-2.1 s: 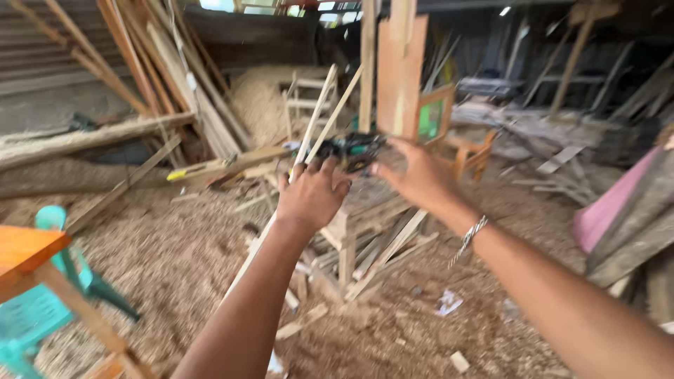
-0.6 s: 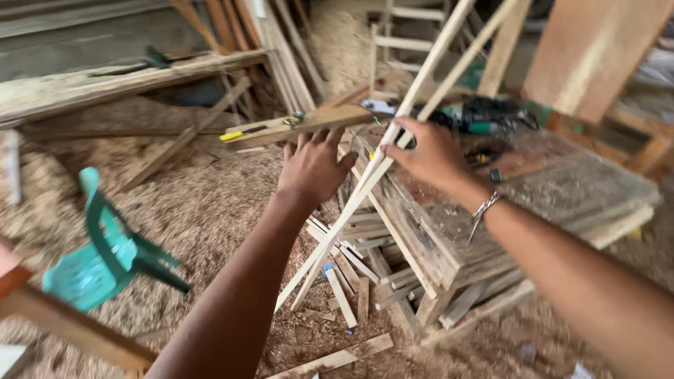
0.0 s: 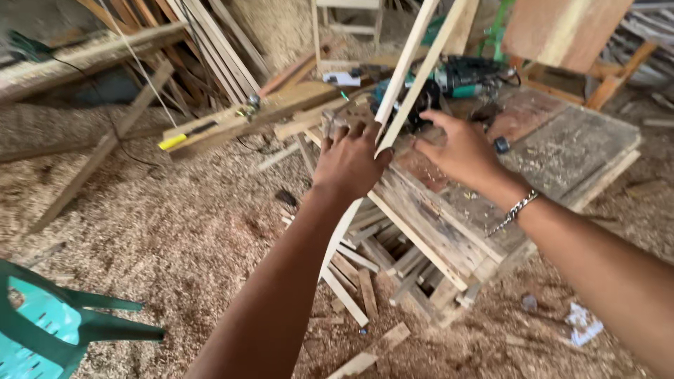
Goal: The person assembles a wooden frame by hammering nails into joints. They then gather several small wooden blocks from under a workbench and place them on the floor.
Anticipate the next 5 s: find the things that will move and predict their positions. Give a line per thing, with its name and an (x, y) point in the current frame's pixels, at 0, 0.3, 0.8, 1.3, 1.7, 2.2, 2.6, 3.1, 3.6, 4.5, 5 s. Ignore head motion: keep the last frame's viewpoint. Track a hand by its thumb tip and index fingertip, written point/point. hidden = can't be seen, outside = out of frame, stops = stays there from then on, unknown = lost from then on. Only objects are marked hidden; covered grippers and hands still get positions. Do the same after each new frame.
left hand: (394, 148)/(377, 115) (396, 161)/(382, 133) (398, 185)/(387, 162) (397, 222)/(392, 201) (398, 244)/(396, 223) (404, 256)/(402, 238) (419, 269)/(418, 252) (428, 275)/(429, 260) (436, 267)/(439, 265) (435, 266)/(445, 260) (437, 268)/(442, 266)
right hand: (354, 111)/(373, 59) (399, 143)/(403, 108) (408, 182)/(414, 158) (399, 222)/(409, 202) (405, 248)/(413, 230) (416, 267)/(423, 249) (427, 275)/(437, 257) (430, 283)/(432, 275) (429, 280)/(445, 273) (434, 278)/(437, 277) (434, 281)/(440, 283)

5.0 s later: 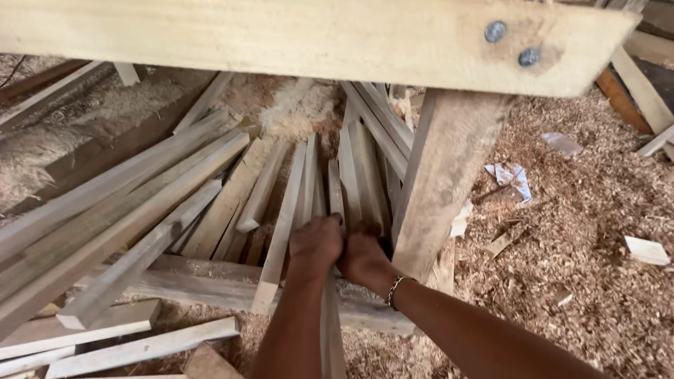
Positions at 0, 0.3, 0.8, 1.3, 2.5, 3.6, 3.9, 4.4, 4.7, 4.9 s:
pair of pale wooden blocks: (361, 181) (359, 172) (355, 174) (347, 166) (276, 226) (237, 238) (262, 230) (273, 222) (281, 219) (282, 218)
pair of pale wooden blocks: hidden hidden (313, 212) (313, 212) (313, 212) (332, 204) (334, 211) (326, 217) stops
bunch of thin wooden slats: (305, 211) (302, 205) (268, 200) (270, 202) (235, 217) stops
left hand: (333, 231)/(336, 225) (336, 230)/(337, 227) (306, 245)/(294, 223) (307, 246)/(300, 244) (281, 217)/(291, 222) (267, 234)/(260, 247) (280, 223)/(271, 227) (287, 222)/(284, 232) (292, 218)/(283, 226) (293, 219)/(289, 226)
right hand: (341, 261)/(349, 257) (349, 261)/(361, 225) (365, 241)/(369, 214) (347, 237)/(359, 214) (295, 235)/(303, 221) (340, 240)/(346, 235) (332, 235)/(345, 229) (321, 240)/(329, 241) (315, 236)/(315, 239) (316, 236)/(313, 241)

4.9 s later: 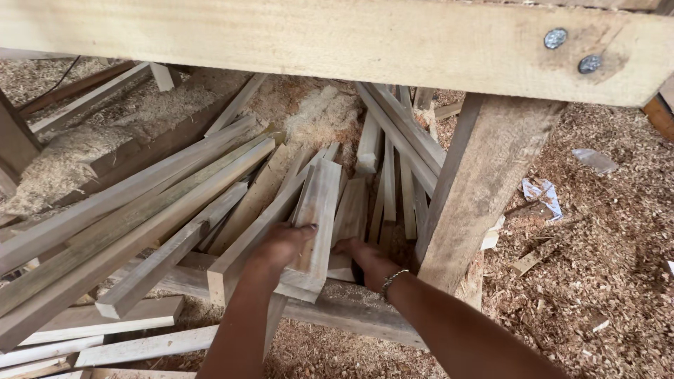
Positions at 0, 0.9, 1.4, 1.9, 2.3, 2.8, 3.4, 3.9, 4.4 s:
pair of pale wooden blocks: (311, 228) (312, 223) (318, 226) (321, 235) (312, 305) outside hidden hidden hidden
pair of pale wooden blocks: (349, 226) (352, 229) (362, 233) (375, 219) (405, 263) hidden hidden hidden hidden
left hand: (315, 228)/(310, 235) (312, 222)/(297, 231) (319, 224)/(321, 222) (320, 236)/(317, 239) (300, 281)/(293, 290) (444, 371)/outside unknown
right hand: (337, 247)/(333, 251) (339, 237)/(338, 244) (348, 239)/(345, 247) (357, 249)/(359, 252) (382, 304)/(370, 311) outside unknown

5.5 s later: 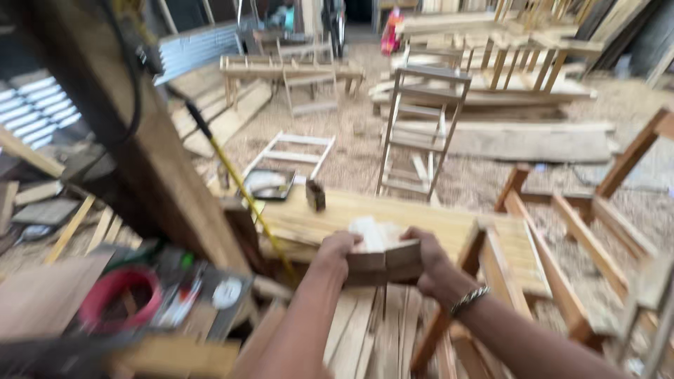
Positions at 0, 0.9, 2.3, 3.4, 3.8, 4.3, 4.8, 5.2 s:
pair of pale wooden blocks: (364, 251) (354, 163) (349, 95) (334, 98) (330, 102) (334, 97) (336, 99) (330, 108)
pair of pale wooden blocks: (398, 253) (369, 131) (366, 54) (344, 73) (337, 70) (341, 72) (342, 74) (335, 84)
left hand: (364, 226)/(368, 229) (353, 134)/(357, 139) (347, 57)/(347, 66) (336, 73)/(336, 77) (329, 76)/(330, 81) (333, 73)/(335, 77) (333, 75)/(335, 79) (327, 85)/(329, 88)
right hand: (399, 225)/(396, 237) (366, 113)/(363, 126) (367, 45)/(363, 56) (346, 63)/(343, 71) (336, 61)/(331, 67) (341, 66)/(338, 73) (342, 70)/(339, 75) (336, 80)/(334, 85)

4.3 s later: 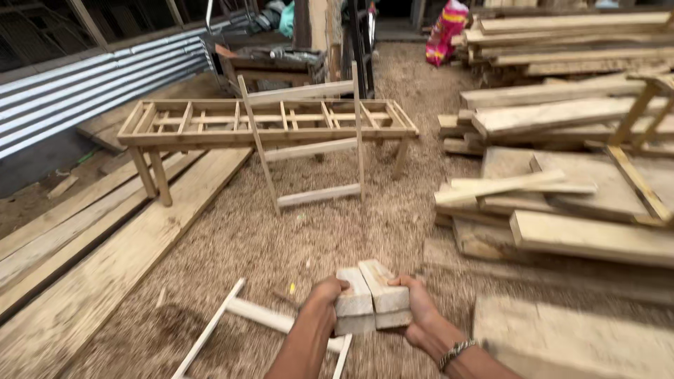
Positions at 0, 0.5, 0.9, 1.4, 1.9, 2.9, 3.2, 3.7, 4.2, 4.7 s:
pair of pale wooden blocks: (354, 300) (358, 265) (346, 264) (307, 295) (225, 296) (216, 305) stops
pair of pale wooden blocks: (385, 295) (382, 224) (360, 216) (315, 236) (290, 252) (291, 292) (310, 308) (333, 305) (304, 292) (301, 313)
left hand: (353, 276)/(361, 279) (355, 219)/(359, 225) (337, 213)/(341, 218) (295, 247)/(299, 250) (232, 258)/(237, 261) (281, 293)/(286, 295) (300, 309)/(306, 312) (320, 303)/(324, 301) (300, 294)/(298, 295) (303, 296)/(295, 307)
right hand: (387, 275)/(373, 281) (383, 213)/(372, 222) (361, 203)/(355, 215) (314, 229)/(311, 239) (290, 244)/(287, 259) (290, 279)/(288, 294) (306, 296)/(307, 308) (327, 295)/(330, 309) (307, 280)/(306, 293) (300, 277)/(300, 289)

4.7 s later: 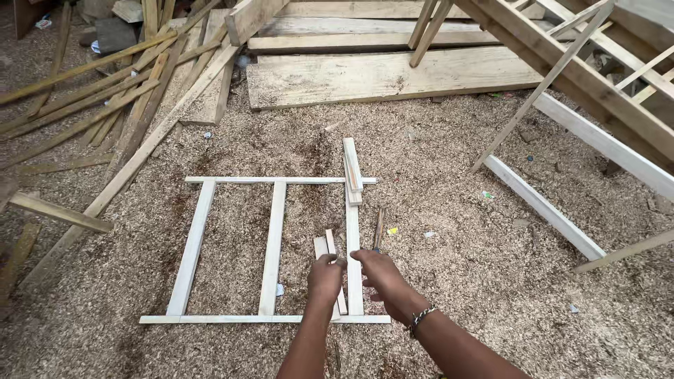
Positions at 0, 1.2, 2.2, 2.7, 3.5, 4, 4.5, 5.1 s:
left hand: (347, 258)/(337, 254) outside unknown
right hand: (350, 245)/(347, 252) outside unknown

